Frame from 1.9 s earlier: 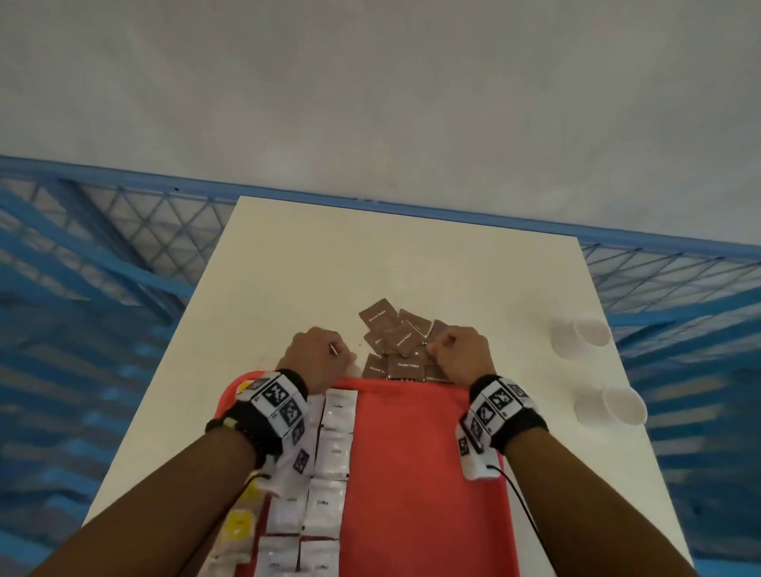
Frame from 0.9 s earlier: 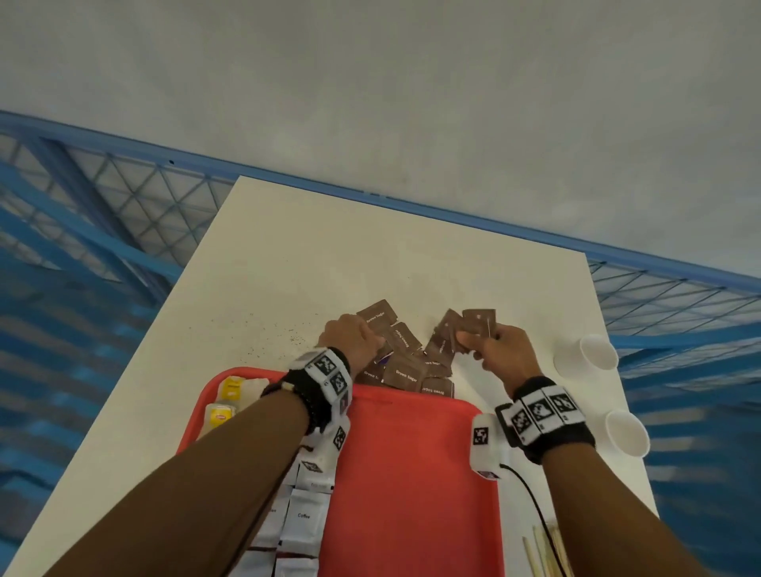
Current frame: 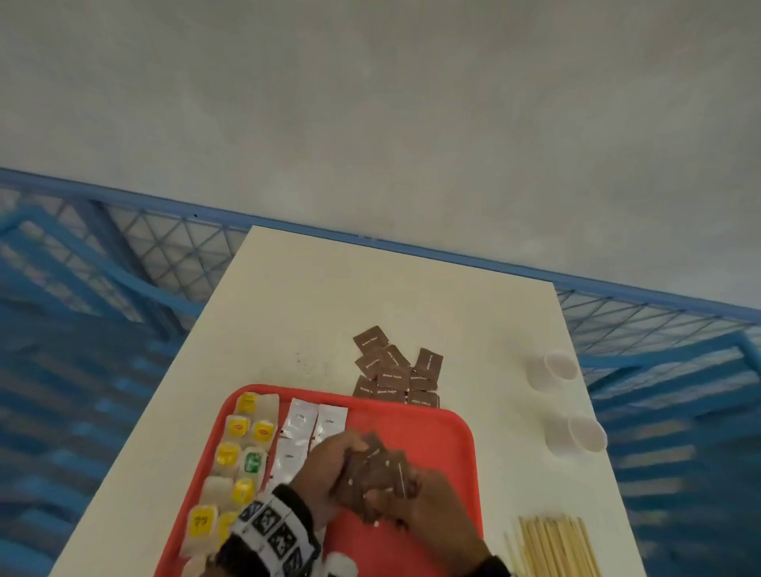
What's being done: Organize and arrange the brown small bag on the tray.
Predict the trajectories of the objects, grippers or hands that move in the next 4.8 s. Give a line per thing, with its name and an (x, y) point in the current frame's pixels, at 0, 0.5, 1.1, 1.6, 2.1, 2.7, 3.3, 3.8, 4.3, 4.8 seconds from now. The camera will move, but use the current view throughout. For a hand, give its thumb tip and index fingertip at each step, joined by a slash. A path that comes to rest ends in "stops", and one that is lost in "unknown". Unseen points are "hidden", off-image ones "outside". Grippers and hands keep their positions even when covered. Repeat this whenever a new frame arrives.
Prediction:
brown sugar packet: hidden hidden (382, 537) (370, 481) (366, 424) stops
brown sugar packet: hidden hidden hidden hidden hidden (295, 548) (395, 459) (405, 429) stops
brown sugar packet: hidden hidden hidden hidden hidden hidden hidden hidden (300, 539) (349, 527)
left hand: (377, 460)/(378, 456) (360, 498)/(376, 485) (378, 515)/(372, 525) (336, 526)/(334, 529) (264, 551)/(277, 539) (293, 499)/(314, 502) (310, 529)/(313, 536) (288, 558)/(296, 544) (289, 503)/(313, 504) (336, 542)/(341, 538)
right hand: (370, 504)/(364, 488) (375, 517)/(366, 529) (396, 537)/(402, 561) (376, 484)/(378, 502) (372, 418)/(385, 436) (296, 551)/(318, 574) (402, 458)/(404, 468) (412, 425)/(418, 437) (350, 473)/(368, 495) (367, 525)/(365, 537)

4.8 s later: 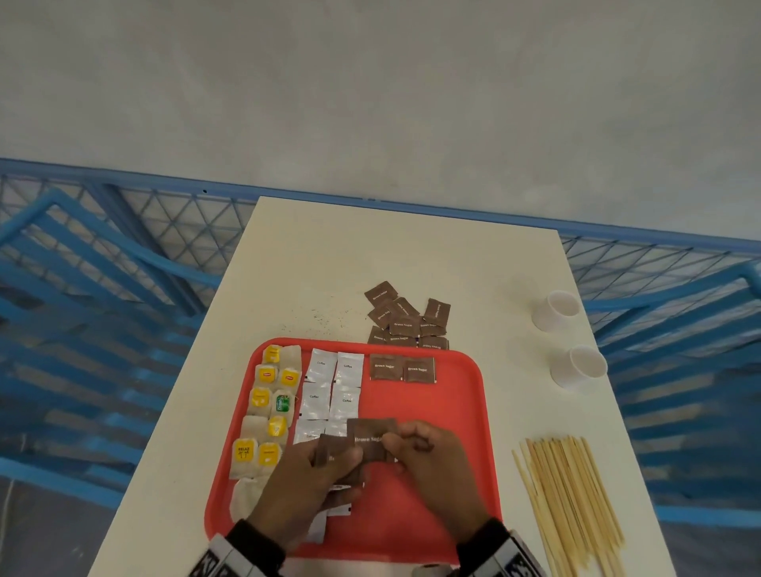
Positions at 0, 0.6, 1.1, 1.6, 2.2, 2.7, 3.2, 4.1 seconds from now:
brown sugar packet: (371, 439) (384, 394) stops
brown sugar packet: (337, 458) (298, 482) (326, 465) (385, 457) (417, 396) (416, 387) (419, 398) (419, 398)
left hand: (360, 449)/(364, 449) (309, 480)/(317, 477) (310, 452)/(330, 451) (374, 442)/(390, 450) (387, 411)/(389, 402) (387, 408)/(389, 393) (384, 315)/(371, 329) (378, 314)/(390, 296)
right hand: (386, 438)/(385, 447) (392, 392)/(397, 402) (359, 426)/(373, 442) (390, 472)/(402, 496) (430, 393)/(429, 402) (428, 381)/(444, 391) (430, 303)/(457, 310) (407, 330)/(409, 316)

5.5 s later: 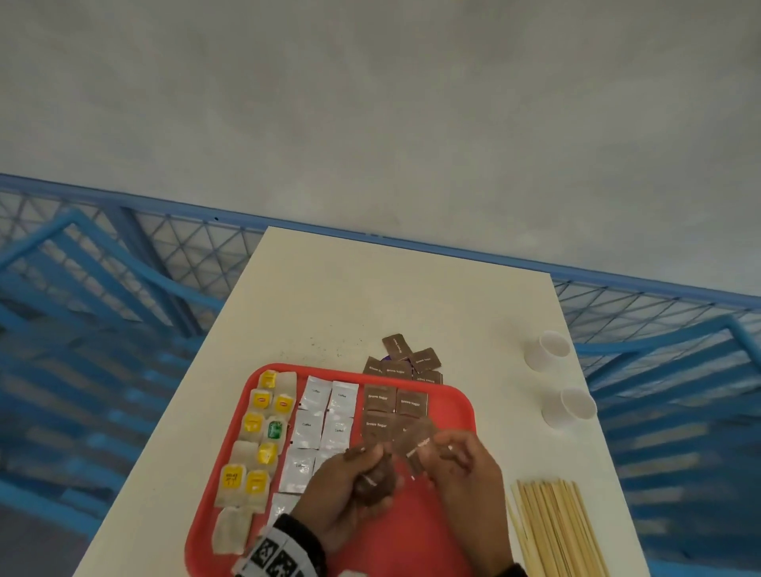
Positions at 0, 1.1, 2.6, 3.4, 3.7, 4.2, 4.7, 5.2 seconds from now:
brown sugar packet: (415, 445) (375, 458) stops
brown sugar packet: hidden hidden (390, 566) (410, 462) stops
brown sugar packet: hidden hidden hidden hidden hidden (374, 504) (364, 531) (373, 495)
left hand: (387, 450)/(398, 453) (325, 496)/(321, 508) (376, 553)/(366, 562) (339, 546)/(346, 529) (335, 549)/(342, 485) (345, 535)/(355, 510) (336, 514)/(334, 530) (289, 482)/(309, 496)
right hand: (423, 452)/(432, 443) (374, 456)/(385, 466) (379, 522)/(388, 538) (416, 458)/(419, 469) (402, 458)/(422, 478) (391, 492)/(393, 504) (374, 532)/(376, 540) (377, 498)/(387, 520)

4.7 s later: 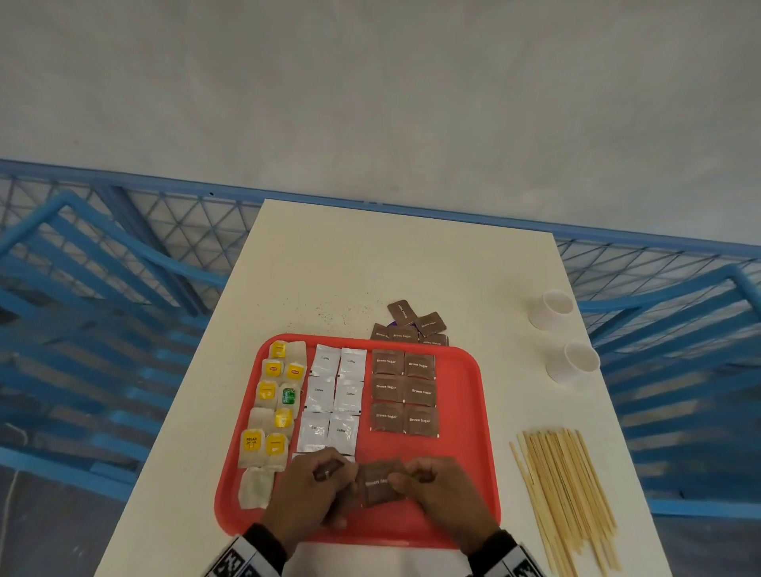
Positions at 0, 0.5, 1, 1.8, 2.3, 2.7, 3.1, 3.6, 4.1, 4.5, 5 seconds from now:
brown sugar packet: (380, 482) (386, 451) stops
brown sugar packet: hidden (314, 476) (338, 470) (423, 453) stops
left hand: (354, 468)/(352, 481) (307, 441)/(326, 453) (338, 438)/(361, 453) (394, 461)/(399, 444) (374, 501)/(388, 482) (389, 335)/(384, 342) (417, 336)/(378, 329) (400, 322)/(379, 320) (412, 315)/(399, 309) (399, 307)/(392, 293) (358, 320)/(371, 310)
right hand: (390, 482)/(393, 489) (390, 453)/(401, 472) (354, 476)/(357, 481) (432, 455)/(440, 468) (423, 449)/(442, 447) (440, 329)/(452, 335) (417, 339)/(440, 332) (428, 343)/(440, 333) (425, 316)/(425, 314) stops

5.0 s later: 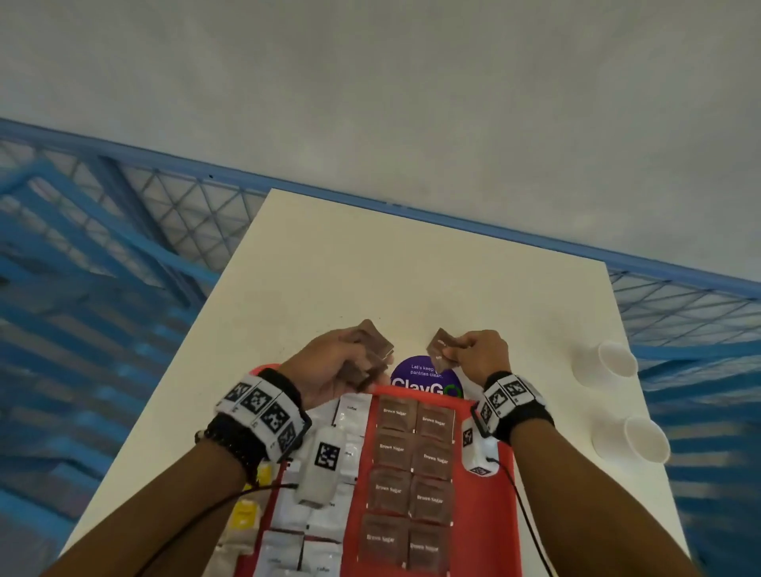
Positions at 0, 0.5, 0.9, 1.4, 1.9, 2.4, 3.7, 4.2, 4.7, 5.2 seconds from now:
brown sugar packet: hidden hidden hidden (311, 547) (312, 572) outside outside outside outside outside
left hand: (366, 367)/(384, 356) (418, 433)/(414, 431) (390, 481)/(395, 469) (304, 531)/(310, 512) (306, 553)/(310, 545) outside outside/(347, 573) outside/(359, 563) outside outside
right hand: (446, 351)/(450, 351) (406, 464)/(405, 459) (414, 548)/(423, 493) outside outside (388, 576)/outside outside outside outside outside

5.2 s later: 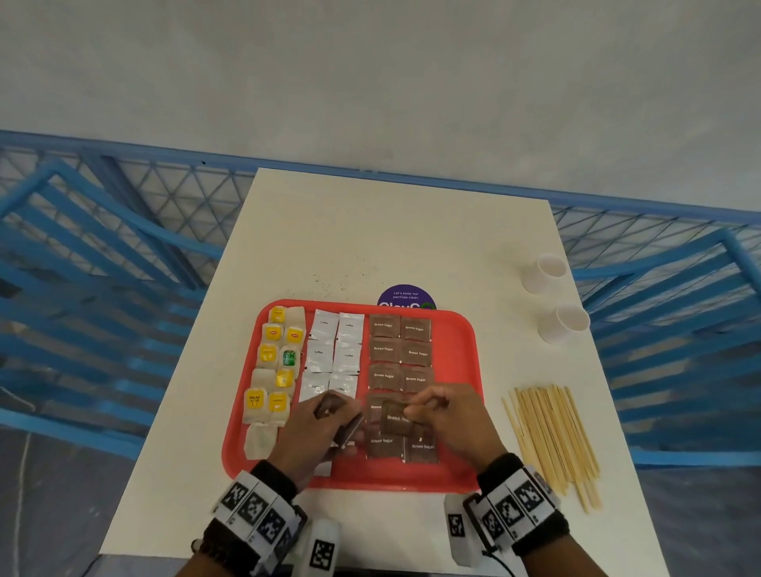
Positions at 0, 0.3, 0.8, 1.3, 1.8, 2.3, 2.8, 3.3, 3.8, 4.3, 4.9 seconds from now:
brown sugar packet: (400, 419) (382, 465) (381, 460) (381, 460) (381, 460) (381, 460) (381, 460) (381, 460) (381, 460) (381, 460) hidden
brown sugar packet: hidden hidden (344, 419) (391, 414) (418, 458) (419, 460) (419, 460) (419, 460) (419, 460) (419, 460) hidden
brown sugar packet: hidden hidden hidden (346, 416) (355, 436) (385, 444) (390, 432) (397, 410) (402, 397) (401, 432) (397, 439)
left hand: (360, 404)/(360, 409) (323, 414)/(328, 419) (339, 414)/(354, 406) (382, 414)/(380, 420) (348, 404)/(376, 426) (385, 424)/(386, 424) (381, 417)/(382, 412) (392, 423)/(390, 421) (405, 391)/(398, 396) (378, 445)/(383, 444) (396, 438)/(399, 421)
right hand: (406, 414)/(409, 413) (395, 459)/(392, 458) (369, 413)/(382, 424) (396, 412)/(401, 414) (428, 464)/(436, 461) (387, 437)/(389, 432) (400, 427)/(398, 425) (402, 418)/(399, 416) (402, 387)/(406, 391) (409, 435)/(410, 436) (408, 440)/(402, 442)

